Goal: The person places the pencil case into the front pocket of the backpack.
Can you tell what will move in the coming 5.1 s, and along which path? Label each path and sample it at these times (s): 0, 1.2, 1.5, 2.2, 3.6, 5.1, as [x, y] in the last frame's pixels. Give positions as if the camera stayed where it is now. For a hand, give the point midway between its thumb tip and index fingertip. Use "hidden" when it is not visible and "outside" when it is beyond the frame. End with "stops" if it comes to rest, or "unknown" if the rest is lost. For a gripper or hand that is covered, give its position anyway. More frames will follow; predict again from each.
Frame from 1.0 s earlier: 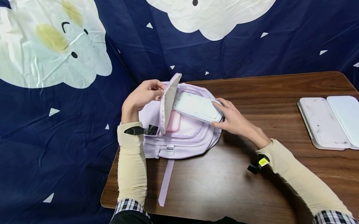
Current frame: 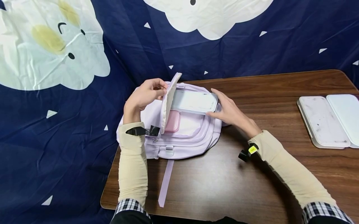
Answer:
light blue patterned pencil case: [191, 101] [184, 100] [183, 99] [184, 99] [181, 98] [181, 98]
right hand: [204, 101] [185, 98] [183, 97] [193, 97] [198, 95] [245, 96]

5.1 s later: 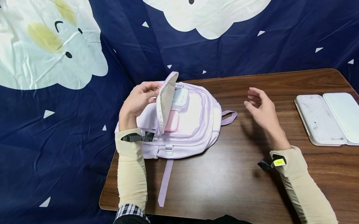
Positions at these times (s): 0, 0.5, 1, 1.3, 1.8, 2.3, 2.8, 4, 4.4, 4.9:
pale lilac patterned pencil case: [320, 120] [320, 120] [320, 120] [320, 120] [320, 120] [320, 120] [319, 118] [316, 112] [314, 110] [307, 103]
right hand: [244, 95] [264, 95] [283, 98] [295, 102] [311, 114] [324, 122] [321, 127] [319, 124] [317, 121] [315, 114]

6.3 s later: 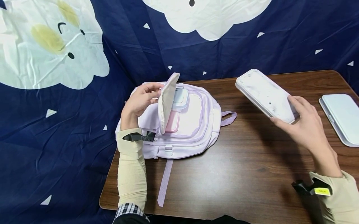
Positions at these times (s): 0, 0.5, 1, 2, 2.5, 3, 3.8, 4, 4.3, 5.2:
pale lilac patterned pencil case: [267, 97] [250, 99] [227, 113] [198, 124] [194, 122] [189, 121] [180, 117] stops
right hand: [278, 107] [261, 109] [237, 120] [207, 128] [204, 124] [198, 123] [179, 118] [175, 117] [181, 113] [188, 115]

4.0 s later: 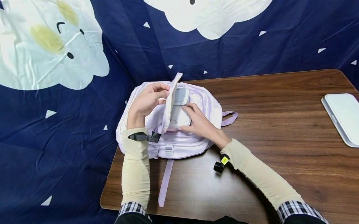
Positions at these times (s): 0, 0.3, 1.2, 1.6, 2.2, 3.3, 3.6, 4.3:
right hand: [176, 117] [181, 113] [188, 115] [182, 113] [191, 110] [221, 101] [229, 99] [251, 102]

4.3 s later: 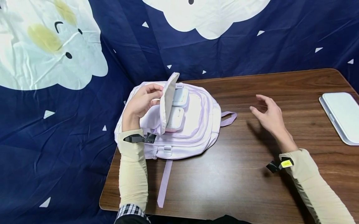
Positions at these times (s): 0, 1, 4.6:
plain white-blue pencil case: [343, 118] [343, 118] [337, 103]
right hand: [250, 101] [294, 100] [347, 108]

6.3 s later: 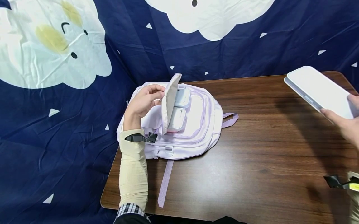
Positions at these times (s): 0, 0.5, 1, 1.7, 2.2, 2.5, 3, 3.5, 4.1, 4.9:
plain white-blue pencil case: [320, 94] [307, 92] [296, 91] [282, 90] [269, 93] [260, 93] [243, 95] [228, 98] [206, 107] [195, 105]
right hand: [335, 102] [321, 100] [311, 98] [295, 97] [281, 99] [272, 100] [254, 100] [238, 103] [214, 109] [203, 108]

